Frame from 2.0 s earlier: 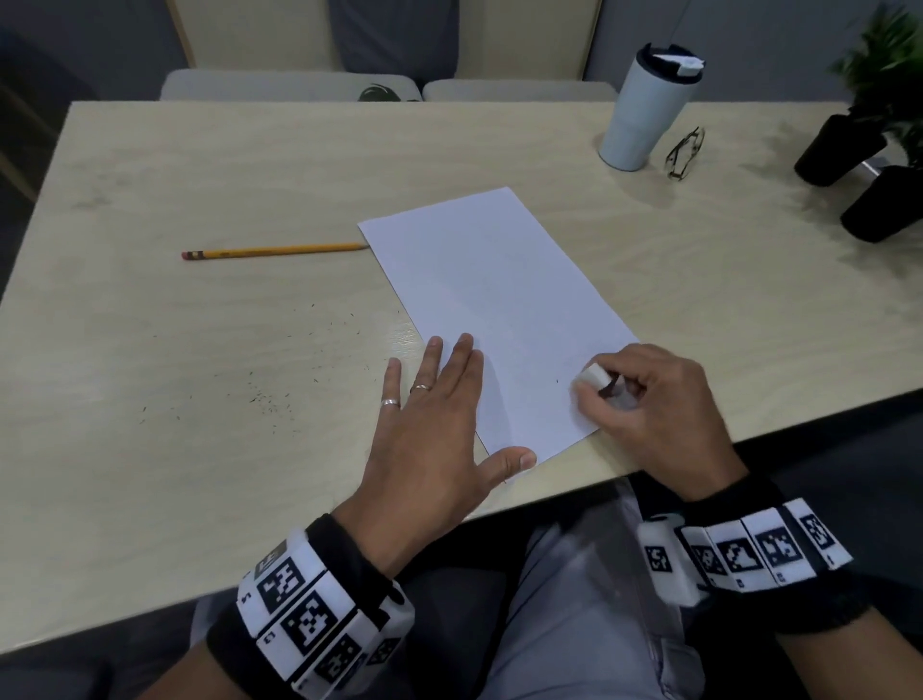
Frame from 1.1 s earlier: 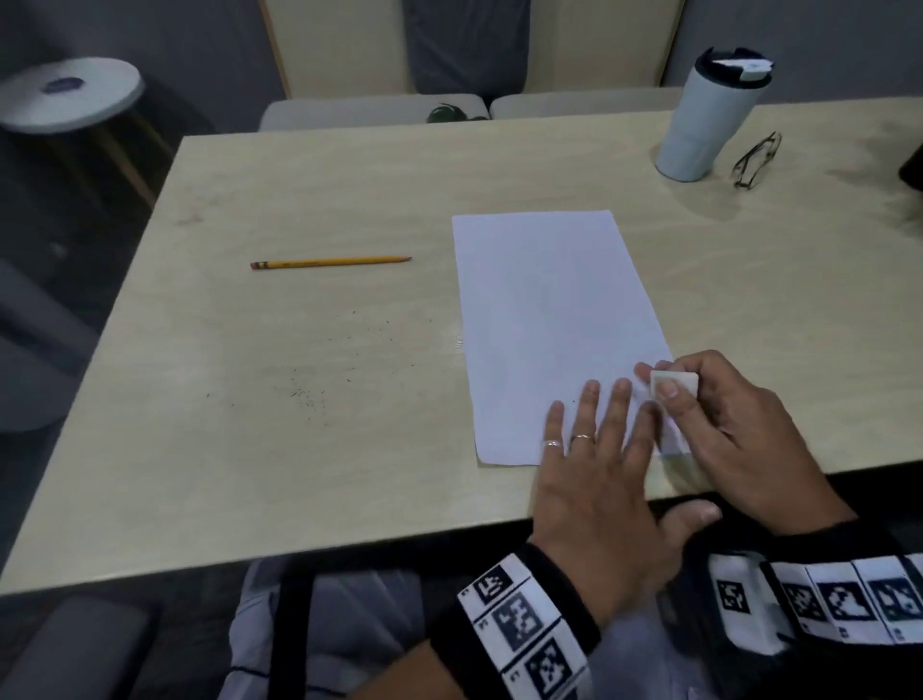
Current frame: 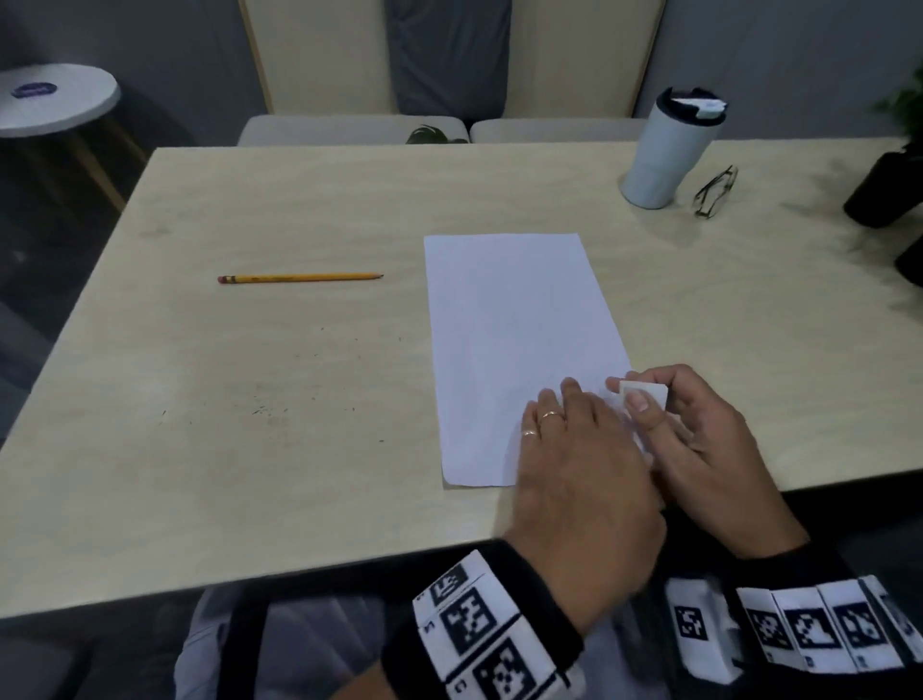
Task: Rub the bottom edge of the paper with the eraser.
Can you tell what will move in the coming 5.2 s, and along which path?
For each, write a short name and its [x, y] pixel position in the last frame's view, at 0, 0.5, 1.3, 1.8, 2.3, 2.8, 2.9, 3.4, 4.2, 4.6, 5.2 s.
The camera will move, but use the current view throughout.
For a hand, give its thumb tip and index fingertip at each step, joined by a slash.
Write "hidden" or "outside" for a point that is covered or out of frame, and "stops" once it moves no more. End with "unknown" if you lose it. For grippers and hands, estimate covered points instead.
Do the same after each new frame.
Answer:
white block eraser: [645, 394] [605, 423] [641, 392] [645, 391] [643, 392] [642, 395] [640, 394] [641, 394] [578, 449] [602, 443] [615, 446]
left hand: [631, 477]/[584, 404] [591, 443]/[585, 426] [586, 463]/[510, 367] [590, 447]/[496, 356] [479, 427]/[383, 354] [494, 448]/[422, 355] [480, 439]/[391, 350] [478, 498]/[409, 394] [523, 532]/[508, 458] [533, 536]/[510, 445] [539, 544]/[513, 444]
right hand: [636, 390]/[627, 389] [596, 430]/[586, 430] [631, 386]/[631, 399] [636, 385]/[632, 399] [635, 386]/[631, 402] [633, 389]/[625, 397] [633, 388]/[626, 399] [632, 390]/[624, 396] [560, 453]/[572, 464] [587, 451]/[597, 470] [600, 452]/[621, 477]

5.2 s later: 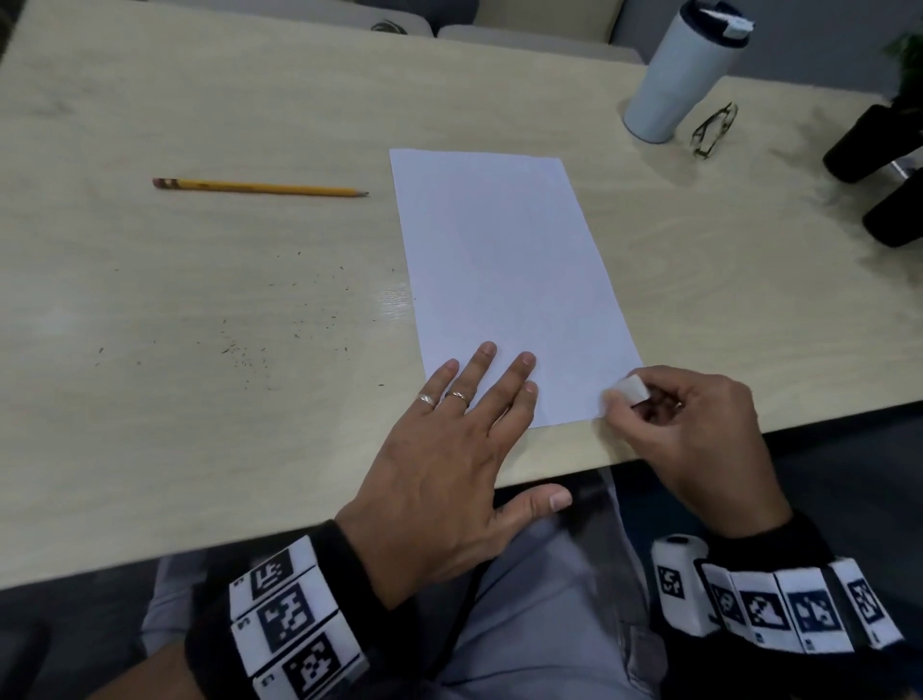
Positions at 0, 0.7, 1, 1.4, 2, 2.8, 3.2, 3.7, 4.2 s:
white sheet of paper: [508, 280] [508, 280] [508, 280] [508, 280] [508, 280] [521, 277] [534, 278] [551, 290] [589, 277]
white block eraser: [629, 391] [619, 383] [633, 371] [613, 389] [630, 385] [655, 333] [652, 331] [631, 356] [638, 360]
left hand: [560, 490]/[522, 389] [562, 493]/[523, 389] [563, 493]/[523, 389] [563, 493]/[523, 389] [562, 492]/[522, 391] [673, 488]/[614, 372] [593, 479]/[530, 367] [581, 456]/[510, 349] [574, 504]/[535, 394]
right hand: [612, 396]/[634, 422] [600, 390]/[626, 417] [617, 380]/[638, 406] [597, 398]/[624, 425] [610, 396]/[632, 420] [652, 325]/[638, 338] [644, 323]/[646, 342] [614, 344]/[611, 365] [621, 350]/[622, 357]

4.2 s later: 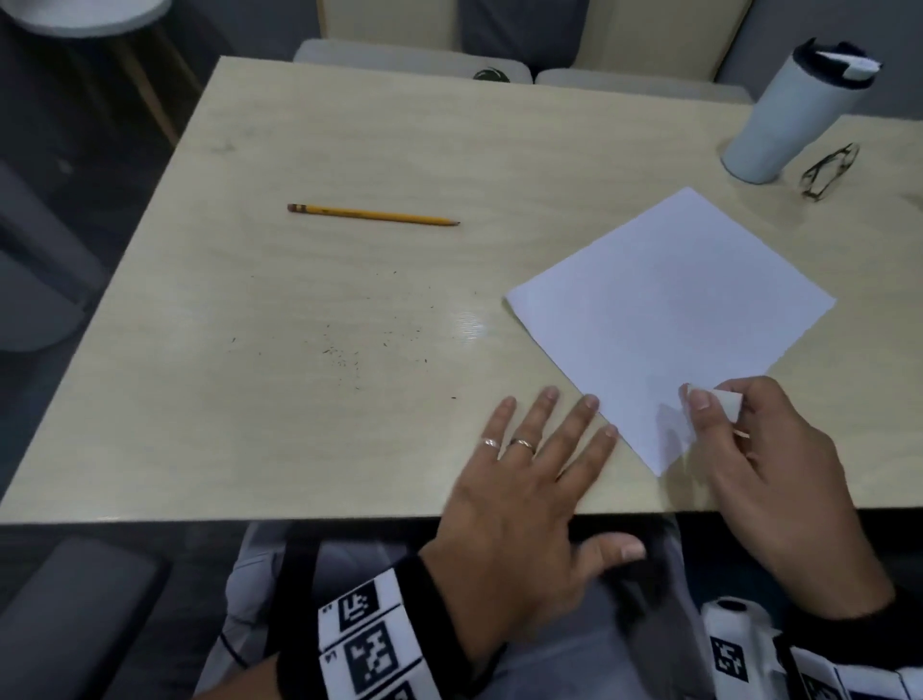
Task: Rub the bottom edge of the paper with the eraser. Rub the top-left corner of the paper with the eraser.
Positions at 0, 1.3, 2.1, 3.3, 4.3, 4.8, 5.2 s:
white sheet of paper: [672, 315] [665, 352] [650, 367] [638, 370] [644, 382] stops
white block eraser: [720, 404] [691, 413] [622, 412] [606, 444] [625, 408] [610, 429] [642, 410]
left hand: [636, 544]/[604, 426] [593, 463]/[553, 419] [582, 466]/[523, 327] [591, 463]/[545, 402] [596, 473]/[538, 332] stops
right hand: [701, 392]/[702, 399] [670, 407]/[677, 421] [608, 429]/[617, 438] [586, 456]/[595, 463] [603, 421]/[613, 430] [592, 439]/[605, 452] [619, 420]/[639, 434]

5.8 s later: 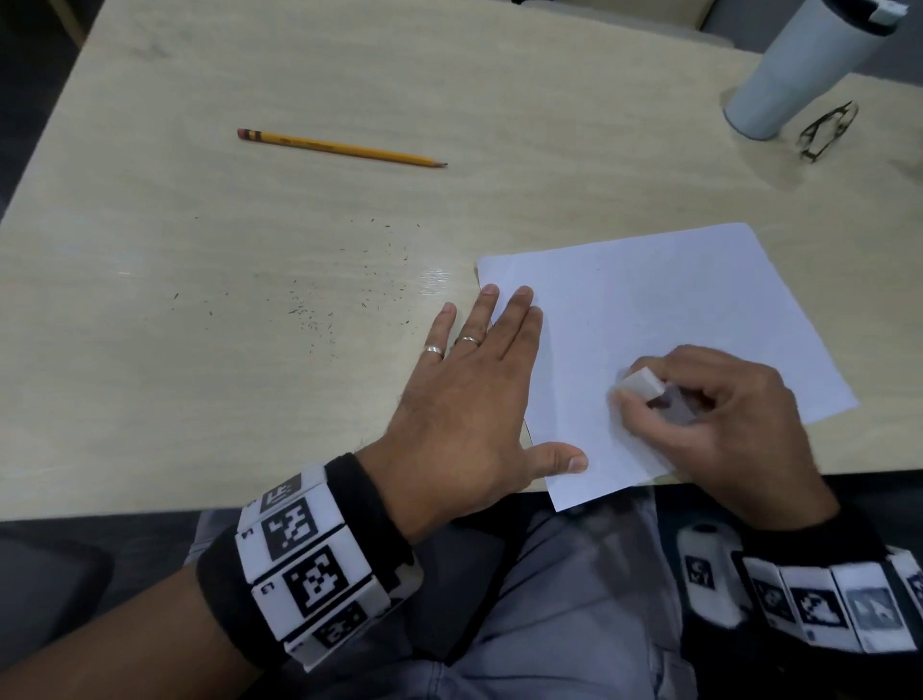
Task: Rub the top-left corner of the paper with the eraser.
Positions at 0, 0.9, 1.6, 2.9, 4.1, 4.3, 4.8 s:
white block eraser: [642, 385] [653, 353] [662, 349] [613, 357] [616, 336] [586, 354] [602, 331]
left hand: [596, 447]/[535, 291] [596, 445]/[537, 290] [593, 446]/[532, 289] [603, 449]/[520, 289] [602, 454]/[522, 278] [601, 455]/[517, 278] [599, 454]/[514, 279]
right hand: [624, 389]/[641, 405] [632, 359]/[651, 376] [640, 349]/[655, 325] [602, 361]/[604, 376] [600, 350]/[606, 340] [562, 368]/[573, 363] [581, 342]/[591, 338]

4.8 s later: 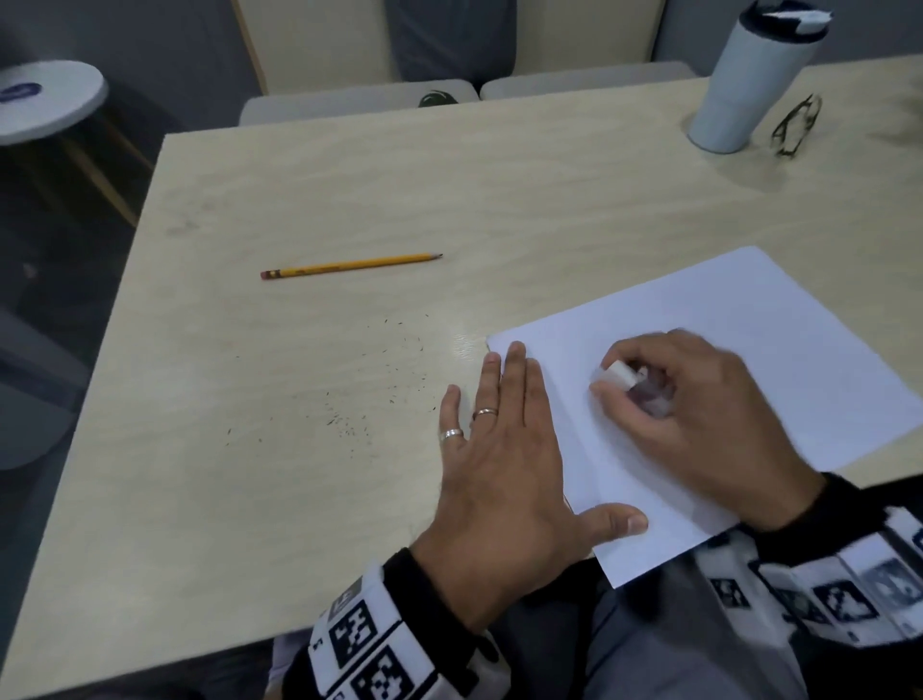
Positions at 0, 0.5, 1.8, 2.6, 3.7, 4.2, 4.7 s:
white block eraser: [622, 377] [646, 365] [639, 380] [747, 363] [763, 349] [752, 349] [739, 346]
left hand: [650, 505]/[524, 347] [650, 505]/[524, 346] [645, 513]/[523, 358] [792, 554]/[770, 454] [732, 486]/[681, 375] [644, 451]/[583, 348] [594, 465]/[546, 358]
right hand: [604, 391]/[612, 386] [628, 377]/[640, 376] [619, 386]/[636, 394] [744, 341]/[762, 371] [758, 326]/[792, 360] [747, 330]/[770, 356] [737, 328]/[752, 349]

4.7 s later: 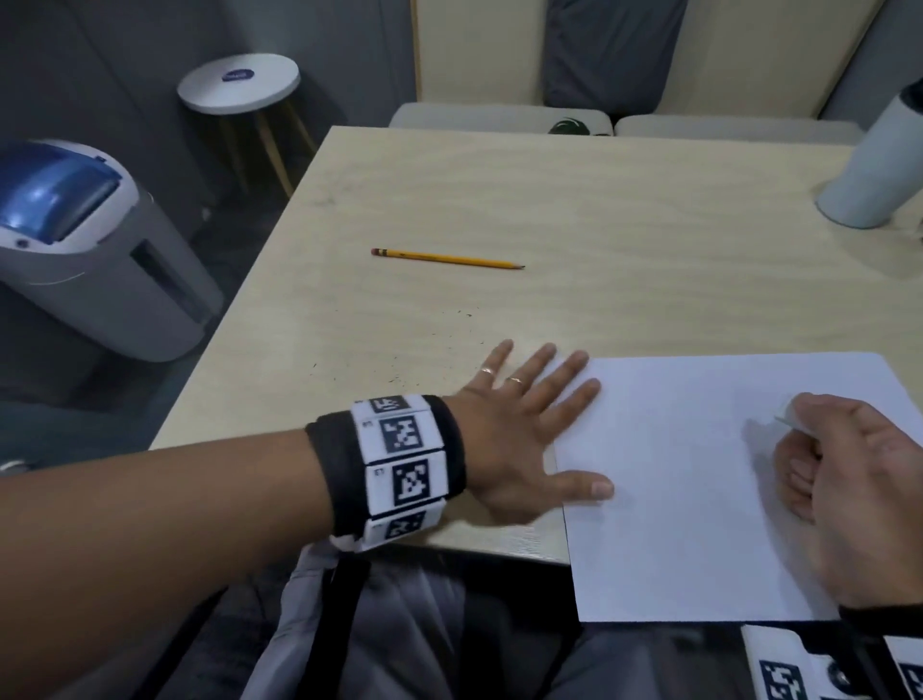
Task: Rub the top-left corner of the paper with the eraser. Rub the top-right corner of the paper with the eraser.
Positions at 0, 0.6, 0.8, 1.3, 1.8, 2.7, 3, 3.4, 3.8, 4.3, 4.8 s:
white block eraser: [795, 419] [789, 415] [791, 411] [821, 394] [746, 461] [739, 469] [664, 503] [688, 486] [736, 477] [662, 487] [756, 454]
left hand: [607, 484]/[593, 379] [507, 461]/[465, 345] [557, 521]/[531, 392] [609, 533]/[587, 419] [624, 571]/[618, 449] [619, 526]/[595, 425] [628, 519]/[608, 413] [631, 523]/[609, 410] [634, 517]/[610, 408] [635, 520]/[609, 400] [633, 519]/[609, 397]
right hand: [798, 401]/[807, 424] [803, 399]/[822, 448] [802, 399]/[817, 441] [793, 384]/[783, 390] [722, 456]/[723, 461] [717, 478]/[719, 477] [643, 514]/[646, 509] [664, 498]/[663, 502] [710, 480]/[709, 488] [646, 492]/[646, 497] [733, 455]/[728, 462]

